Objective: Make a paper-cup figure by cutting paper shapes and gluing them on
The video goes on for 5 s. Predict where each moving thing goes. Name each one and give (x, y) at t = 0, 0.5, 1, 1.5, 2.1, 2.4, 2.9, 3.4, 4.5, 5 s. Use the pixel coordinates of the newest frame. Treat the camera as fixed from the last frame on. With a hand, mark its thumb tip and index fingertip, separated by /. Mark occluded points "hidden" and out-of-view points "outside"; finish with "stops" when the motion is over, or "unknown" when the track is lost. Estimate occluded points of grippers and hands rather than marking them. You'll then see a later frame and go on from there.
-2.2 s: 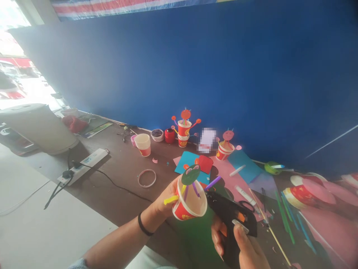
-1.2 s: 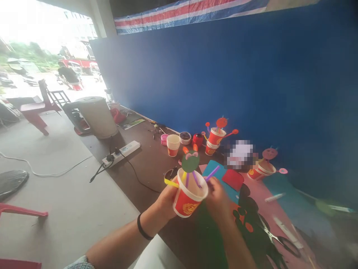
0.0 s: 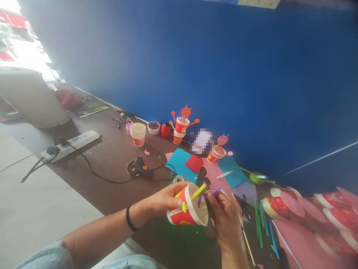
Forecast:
red paper-cup figure with green head and straw arms: (189, 206) (186, 205) (192, 202) (188, 202) (188, 203) (187, 203) (189, 201) (192, 198) (191, 195) (191, 195)
left hand: (183, 205)/(196, 194) (183, 216)/(195, 191) (184, 208)/(197, 195) (179, 201)/(184, 203) (175, 198)/(179, 203) (173, 196)/(179, 205) unknown
right hand: (209, 192)/(204, 193) (196, 196)/(197, 203) (201, 192)/(205, 202) (198, 194)/(203, 204) (199, 199)/(199, 204) (199, 199)/(200, 206) (202, 198)/(202, 202) (202, 191)/(209, 203) (204, 190)/(204, 195) (203, 191)/(202, 194)

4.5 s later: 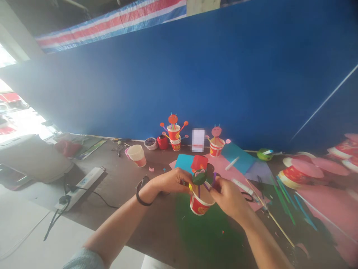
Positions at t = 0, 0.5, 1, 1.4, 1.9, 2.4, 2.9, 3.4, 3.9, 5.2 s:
red paper-cup figure with green head and straw arms: (200, 197) (201, 197) (202, 193) (208, 180) (206, 180) (206, 180) (206, 181) (205, 180) (207, 179) (203, 179)
left hand: (194, 196)/(197, 193) (196, 196)/(198, 194) (197, 188)/(197, 178) (200, 172)/(199, 175) (196, 173)/(197, 176) (195, 171)/(195, 174) (195, 172)/(194, 175) (194, 172)/(192, 175) (197, 170)/(195, 174) (213, 199)/(204, 167)
right hand: (212, 188)/(214, 192) (211, 188)/(212, 192) (216, 187)/(218, 190) (218, 177)/(221, 182) (217, 175)/(219, 178) (218, 174)/(219, 178) (215, 173)/(219, 180) (214, 172)/(218, 179) (218, 172)/(220, 178) (213, 178)/(215, 184)

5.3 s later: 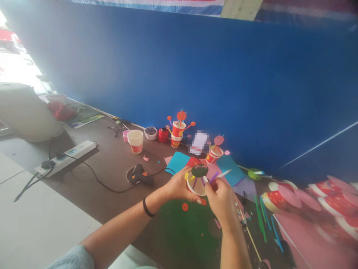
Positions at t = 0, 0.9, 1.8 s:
red paper-cup figure with green head and straw arms: (197, 183) (167, 220) (184, 216)
left hand: (203, 206)/(204, 173) (150, 242)/(185, 206) (174, 226)/(198, 205)
right hand: (207, 183)/(209, 189) (178, 211)/(175, 216) (198, 209)/(194, 209)

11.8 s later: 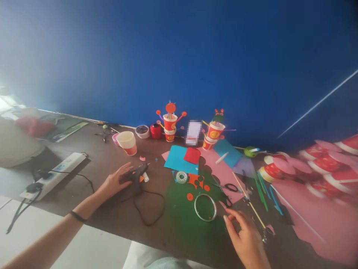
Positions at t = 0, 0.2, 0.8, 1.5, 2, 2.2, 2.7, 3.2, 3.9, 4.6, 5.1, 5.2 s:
thin white tape roll: (205, 207) (205, 207) (207, 204) (204, 207) (203, 215) (202, 215) (198, 226) (190, 218) (191, 225) stops
black-handled scissors: (221, 188) (221, 188) (221, 188) (221, 188) (221, 188) (221, 188) (222, 188) (227, 197) (220, 220) (224, 225) (224, 226) (224, 228)
left hand: (131, 181)/(130, 163) (130, 175)/(129, 159) (210, 216)/(208, 201) (210, 222)/(212, 216) (205, 207)/(204, 206) (201, 214)/(211, 204) (208, 212)/(209, 213) (201, 204)/(201, 204) (193, 208)/(201, 206) (197, 213)/(201, 211) stops
right hand: (227, 218)/(226, 211) (228, 220)/(228, 214) (212, 219)/(210, 222) (213, 212)/(211, 210) (214, 206)/(213, 211) (210, 207)/(210, 214) (231, 195)/(229, 187) (233, 209)/(232, 208) (230, 233)/(229, 230) (232, 236)/(234, 235) (232, 237)/(235, 238) (231, 237)/(235, 238)

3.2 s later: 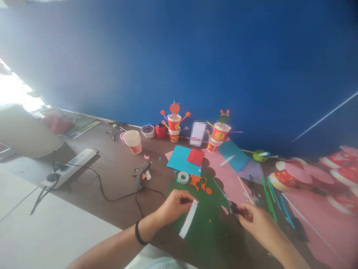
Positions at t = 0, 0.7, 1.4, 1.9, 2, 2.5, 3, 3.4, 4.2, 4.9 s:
thin white tape roll: (189, 219) (189, 226) (188, 230) (187, 228) (187, 228) (188, 226) (191, 220) (192, 224) (226, 200) (225, 201)
black-handled scissors: (229, 202) (219, 225) (222, 231) (222, 231) (222, 233) (218, 229) (225, 224) (279, 219) (255, 222) (229, 211)
left hand: (199, 206)/(200, 206) (191, 210)/(199, 208) (195, 215)/(199, 213) (196, 214)/(197, 214) (196, 215)/(197, 215) (198, 215)/(196, 215) (204, 211)/(201, 210) (209, 217)/(208, 216) (227, 184)/(231, 185) (206, 189)/(209, 179)
right hand: (235, 214)/(234, 214) (228, 240)/(228, 236) (231, 243)/(233, 243) (231, 244)/(234, 246) (229, 244)/(234, 246) (227, 245)/(233, 246) (241, 240)/(238, 237) (277, 236)/(278, 232) (263, 239)/(267, 234) (236, 221)/(238, 215)

